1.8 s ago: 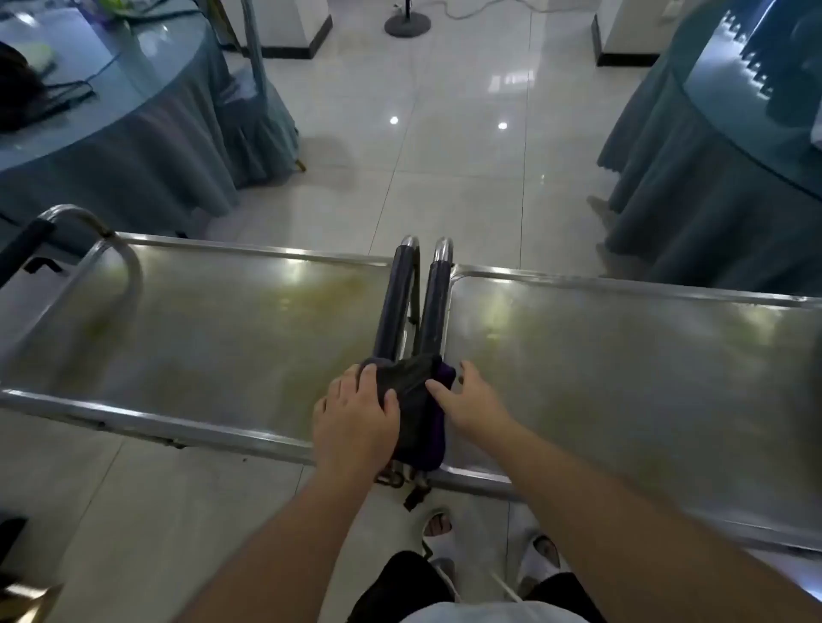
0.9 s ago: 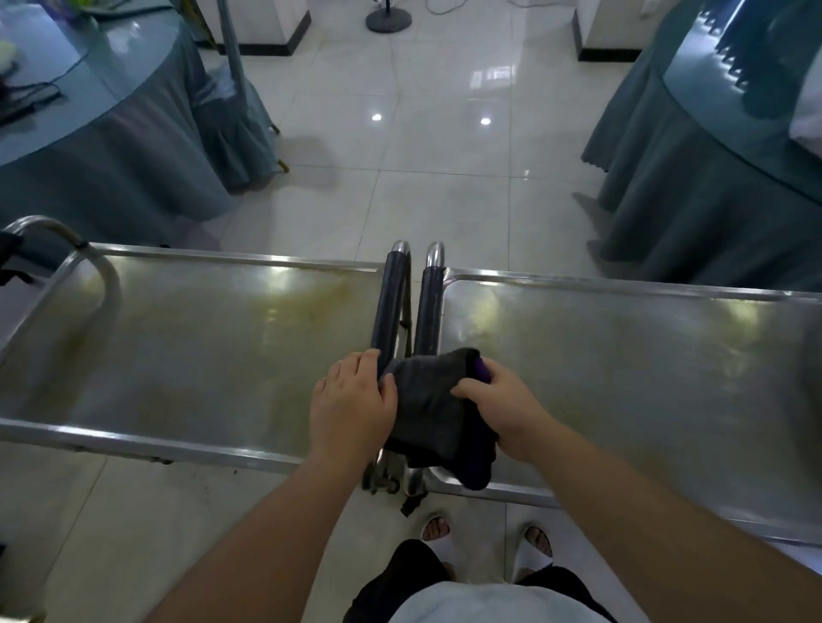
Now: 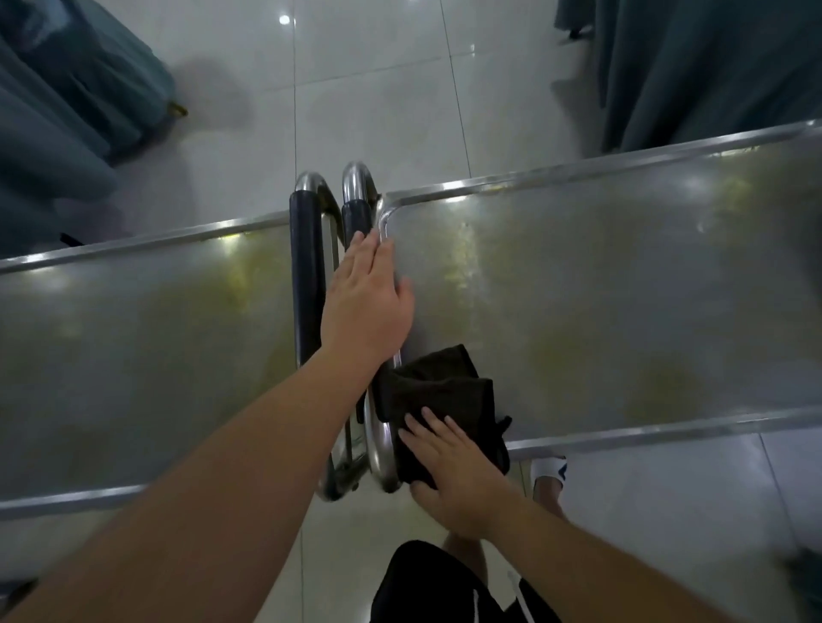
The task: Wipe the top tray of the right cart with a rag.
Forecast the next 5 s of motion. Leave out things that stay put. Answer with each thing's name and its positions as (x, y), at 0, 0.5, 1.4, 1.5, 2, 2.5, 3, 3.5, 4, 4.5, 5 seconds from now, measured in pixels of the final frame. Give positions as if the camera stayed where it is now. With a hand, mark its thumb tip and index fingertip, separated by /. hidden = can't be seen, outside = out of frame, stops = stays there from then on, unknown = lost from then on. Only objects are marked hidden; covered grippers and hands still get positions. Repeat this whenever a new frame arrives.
dark folded rag: (444, 406) (438, 323) (477, 406) (477, 401) (449, 212) (507, 355) (509, 250) (529, 260) (593, 334) (583, 201) (650, 362)
left hand: (401, 273)/(385, 234) (396, 248)/(368, 209) (399, 252)/(370, 210) (400, 253)/(371, 211) (402, 255)/(371, 211) stops
right hand: (412, 478)/(400, 423) (381, 341)/(389, 300) (443, 438)/(443, 390) (444, 431)/(443, 383) (416, 229)/(422, 192) (475, 382)/(477, 334) (478, 274)/(481, 235) (497, 283)/(501, 243) (565, 363)/(560, 317) (549, 218)/(553, 180) (620, 389)/(612, 342)

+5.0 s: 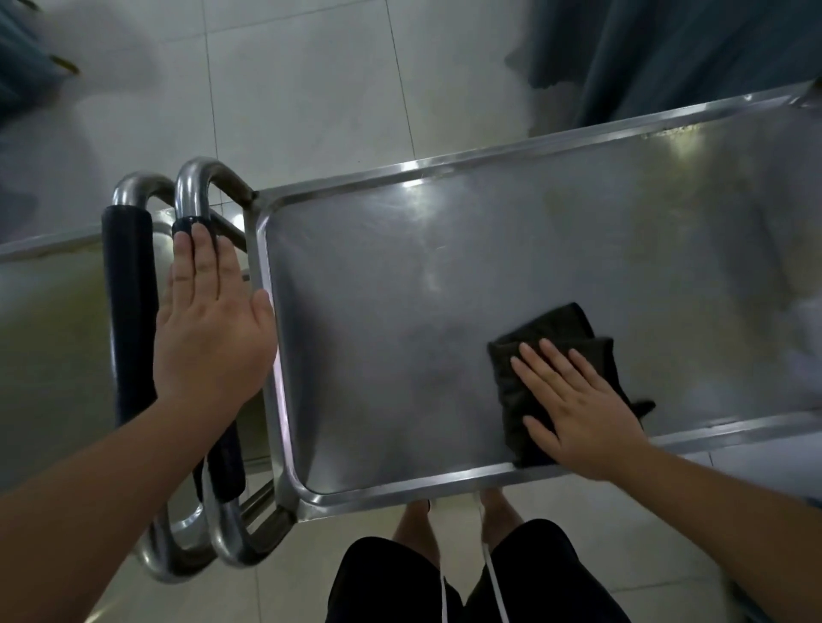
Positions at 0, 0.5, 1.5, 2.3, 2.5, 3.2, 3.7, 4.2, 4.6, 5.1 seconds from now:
dark folded rag: (559, 383) (523, 185) (324, 439) (385, 337) (312, 341) (391, 256) (440, 213) (366, 204) (286, 263) (359, 431)
right hand: (527, 415)/(522, 360) (485, 203)/(495, 155) (278, 478)/(283, 419) (338, 344)/(372, 297) (252, 391)/(246, 338) (346, 255)/(387, 216) (403, 248)/(409, 198) (315, 200)/(350, 161) (252, 317)/(240, 256) (318, 478)/(318, 417)

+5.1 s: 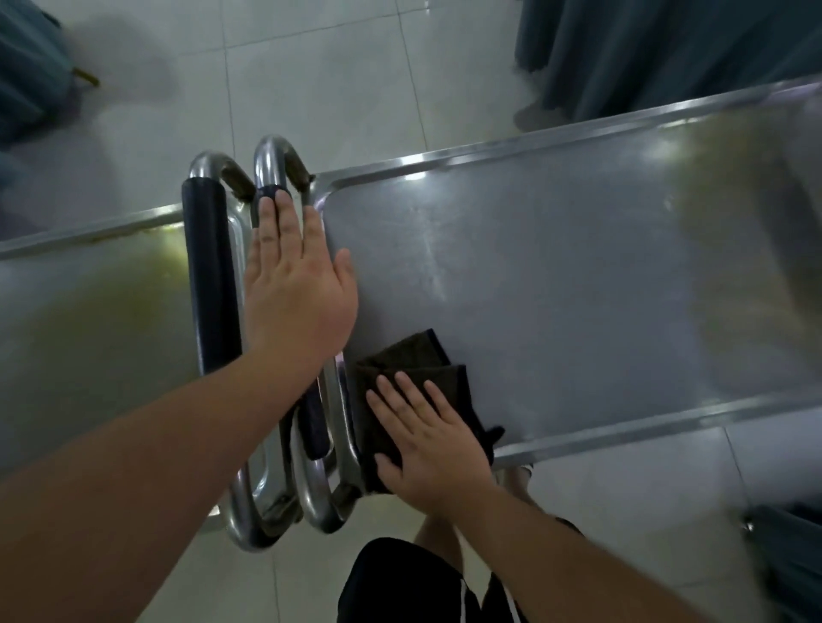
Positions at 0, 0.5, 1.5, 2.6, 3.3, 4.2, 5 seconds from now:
dark folded rag: (419, 405) (551, 375) outside (631, 293) outside (816, 133) (658, 133)
left hand: (338, 248)/(299, 199) (352, 260)/(342, 206) (603, 319)/(572, 284) (564, 286)/(529, 251) stops
right hand: (381, 451)/(377, 392) (507, 403)/(512, 347) (780, 354)/(770, 298) (603, 329)/(593, 278) (790, 195)/outside (763, 123)/(804, 99) (630, 152)/(617, 105)

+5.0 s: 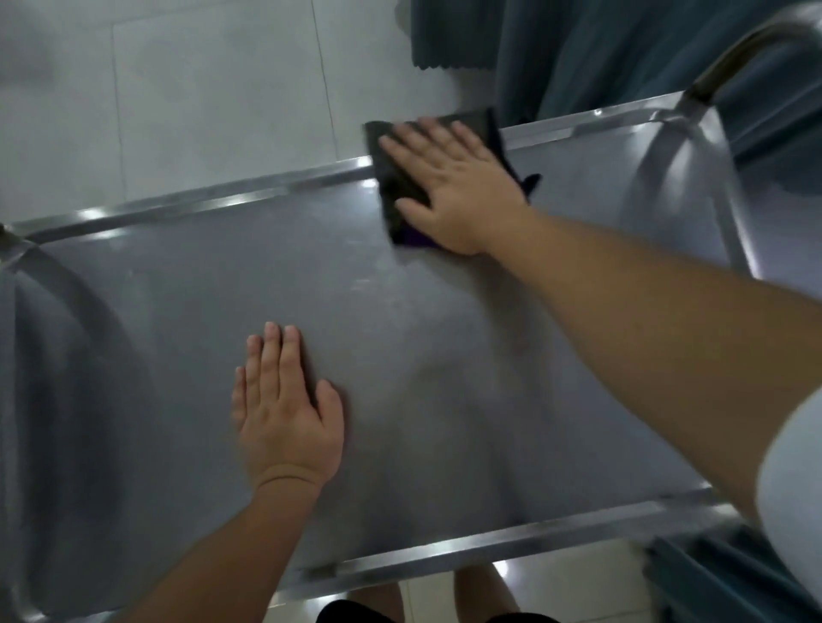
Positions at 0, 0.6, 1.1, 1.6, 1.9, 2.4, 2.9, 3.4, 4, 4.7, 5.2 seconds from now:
dark folded rag: (441, 177) (696, 202) (736, 464) (647, 188) (631, 186) (632, 417) (533, 172) (516, 452) (407, 214) (404, 480) (285, 210)
left hand: (317, 382)/(280, 332) (318, 381)/(282, 329) (319, 386)/(283, 332) (324, 382)/(280, 330) (318, 380)/(278, 328) (327, 384)/(281, 331) (323, 379)/(279, 328) (324, 381)/(280, 331) (322, 376)/(280, 329) (187, 428)/(170, 376) (195, 426)/(171, 374)
right hand: (401, 204)/(389, 139) (654, 200)/(699, 152) (674, 494)/(715, 432) (596, 205)/(614, 145) (578, 211)/(596, 149) (595, 469)/(583, 395) (488, 187)/(504, 124) (472, 512)/(469, 432) (365, 252)/(375, 188) (358, 529)/(359, 458) (232, 218)/(248, 157)

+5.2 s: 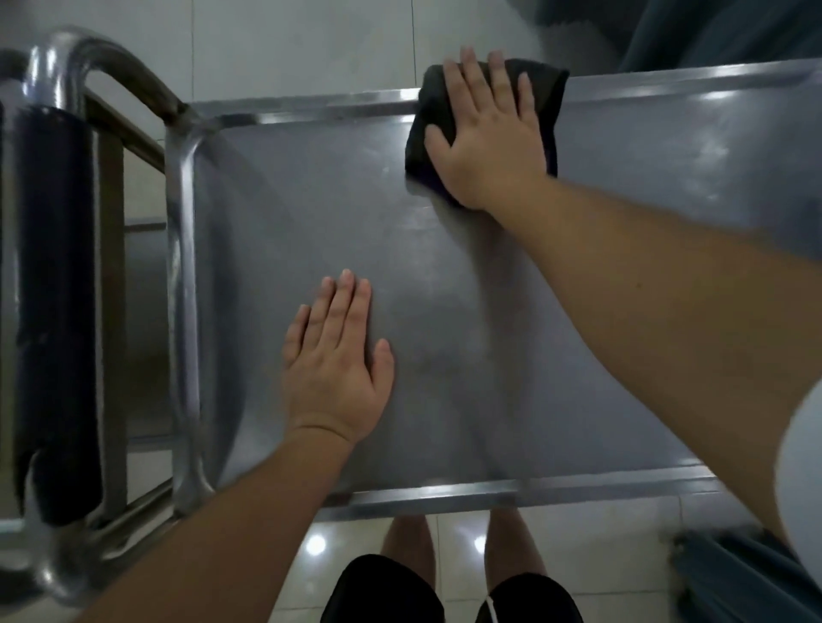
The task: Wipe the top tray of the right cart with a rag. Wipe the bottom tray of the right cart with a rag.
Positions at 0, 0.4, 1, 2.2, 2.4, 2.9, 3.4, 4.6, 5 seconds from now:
dark folded rag: (485, 128) (485, 427) (438, 156) (502, 508) outside outside outside (311, 422) (322, 409)
left hand: (374, 336)/(352, 281) (377, 339)/(355, 284) (382, 339)/(354, 282) (417, 534)/(390, 456) outside/(437, 574) outside outside (268, 445)/(272, 450) (268, 437)/(279, 440)
right hand: (436, 128)/(457, 66) (436, 476)/(443, 403) (387, 180)/(407, 120) (496, 553)/(450, 496) outside/(501, 612) outside outside (331, 433)/(315, 409) (288, 434)/(282, 402)

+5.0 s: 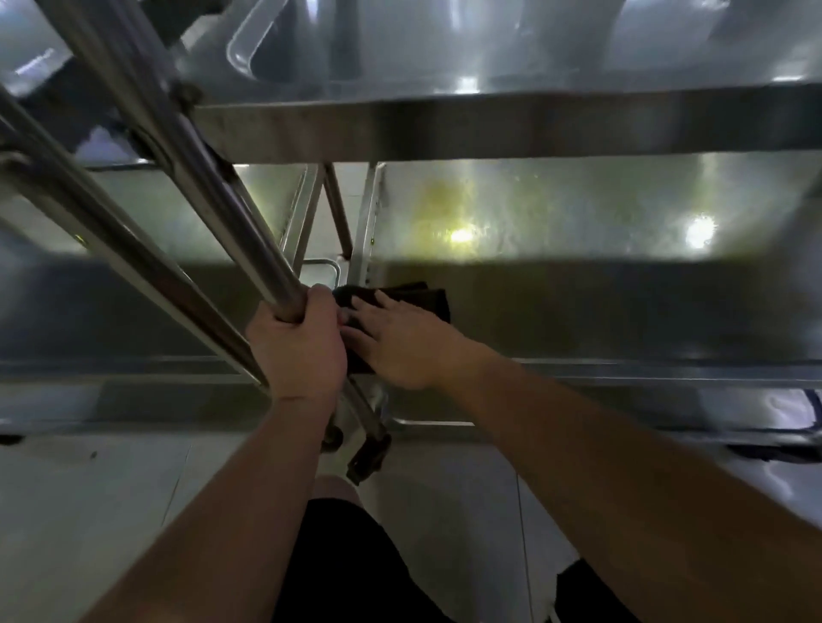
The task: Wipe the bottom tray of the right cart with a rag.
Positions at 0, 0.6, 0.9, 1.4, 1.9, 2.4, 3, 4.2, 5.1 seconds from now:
dark folded rag: (396, 315) (418, 258) (430, 320) (396, 249) (395, 244) (407, 333) (525, 351) outside outside
left hand: (318, 295)/(331, 320) (324, 295)/(317, 325) (325, 297)/(319, 320) (323, 298)/(317, 328) (319, 294)/(319, 325) (321, 291)/(316, 318) (353, 374)/(302, 343) (779, 420)/(766, 355) (814, 431)/(810, 350)
right hand: (342, 331)/(339, 305) (378, 255)/(386, 248) (409, 344)/(394, 316) (355, 256)/(361, 237) (358, 252)/(359, 225) (367, 362)/(351, 330) (486, 384)/(475, 342) outside outside

